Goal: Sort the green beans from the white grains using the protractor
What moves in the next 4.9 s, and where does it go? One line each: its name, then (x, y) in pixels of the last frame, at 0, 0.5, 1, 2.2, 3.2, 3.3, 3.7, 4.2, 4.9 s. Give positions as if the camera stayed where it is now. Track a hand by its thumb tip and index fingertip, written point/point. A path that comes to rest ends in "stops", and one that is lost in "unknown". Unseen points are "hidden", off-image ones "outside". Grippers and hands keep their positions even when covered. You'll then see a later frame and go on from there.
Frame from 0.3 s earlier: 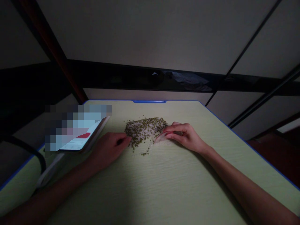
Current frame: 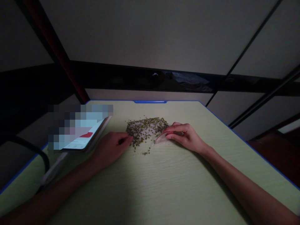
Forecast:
clear pink plastic protractor: (162, 138) (159, 136) (157, 137) (157, 142) (159, 147) (159, 147) (159, 149) (157, 145) (158, 148)
right hand: (166, 137)/(161, 135) (165, 135)/(159, 132) (162, 136)/(156, 133) (163, 141)/(159, 145) (166, 145)/(162, 151) (166, 146)/(162, 151) (166, 148)/(161, 153) (166, 145)/(161, 149) (165, 147)/(160, 151)

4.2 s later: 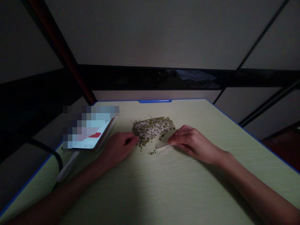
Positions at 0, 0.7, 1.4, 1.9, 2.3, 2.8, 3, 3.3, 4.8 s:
clear pink plastic protractor: (163, 144) (164, 147) (164, 147) (162, 144) (158, 146) (161, 150) stops
right hand: (172, 144)/(167, 148) (172, 146)/(166, 151) (171, 148)/(165, 151) (169, 144)/(165, 148) (166, 146)/(159, 149) (170, 149)/(163, 152) (170, 149)/(163, 153) (168, 149)/(164, 154) (168, 150)/(161, 153)

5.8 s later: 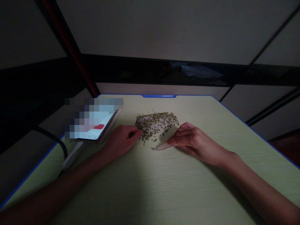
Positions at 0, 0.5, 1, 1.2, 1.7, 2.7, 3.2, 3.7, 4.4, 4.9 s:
clear pink plastic protractor: (164, 146) (162, 145) (161, 143) (162, 145) (162, 146) (160, 140) (160, 143) (158, 141) (162, 145) (164, 147)
right hand: (172, 146)/(164, 150) (170, 145)/(161, 147) (170, 144)/(162, 145) (172, 144)/(165, 149) (171, 146)/(164, 151) (168, 142)/(161, 144) (170, 143)/(163, 147) (167, 142)/(158, 144) (171, 145)/(159, 147) (173, 146)/(161, 150)

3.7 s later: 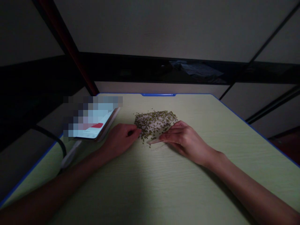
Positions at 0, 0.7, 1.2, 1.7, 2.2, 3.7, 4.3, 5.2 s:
clear pink plastic protractor: (156, 140) (160, 144) (162, 146) (162, 145) (161, 144) (159, 145) (157, 147) (148, 145)
right hand: (165, 141)/(156, 143) (169, 143)/(157, 146) (171, 145)/(159, 148) (171, 145)/(161, 149) (169, 144)/(163, 147) (169, 145)/(163, 149) (166, 148)/(158, 151) (157, 146)/(147, 148)

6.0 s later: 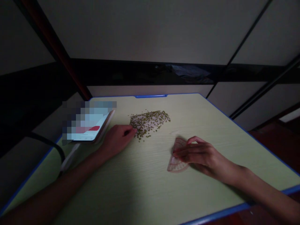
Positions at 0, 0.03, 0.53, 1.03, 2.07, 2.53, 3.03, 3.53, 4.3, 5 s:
clear pink plastic protractor: (177, 157) (179, 158) (184, 156) (175, 137) (199, 161) (190, 172) (223, 190) (227, 155) (209, 163) (217, 184)
right hand: (187, 160)/(177, 165) (188, 161)/(179, 166) (198, 152)/(186, 157) (187, 136)/(174, 137) (216, 166)/(198, 163) (196, 176)/(184, 180) (238, 204)/(220, 203) (233, 153)/(222, 146) (214, 160)/(209, 156) (222, 179)/(214, 170)

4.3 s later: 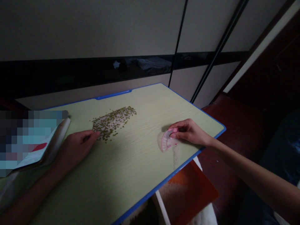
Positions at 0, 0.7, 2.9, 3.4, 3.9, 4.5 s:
clear pink plastic protractor: (168, 141) (174, 154) (178, 156) (181, 160) (161, 112) (141, 108)
right hand: (170, 137)/(168, 136) (175, 149)/(172, 145) (178, 150)/(175, 147) (181, 157)/(178, 153) (164, 108)/(165, 107) (143, 105)/(146, 103)

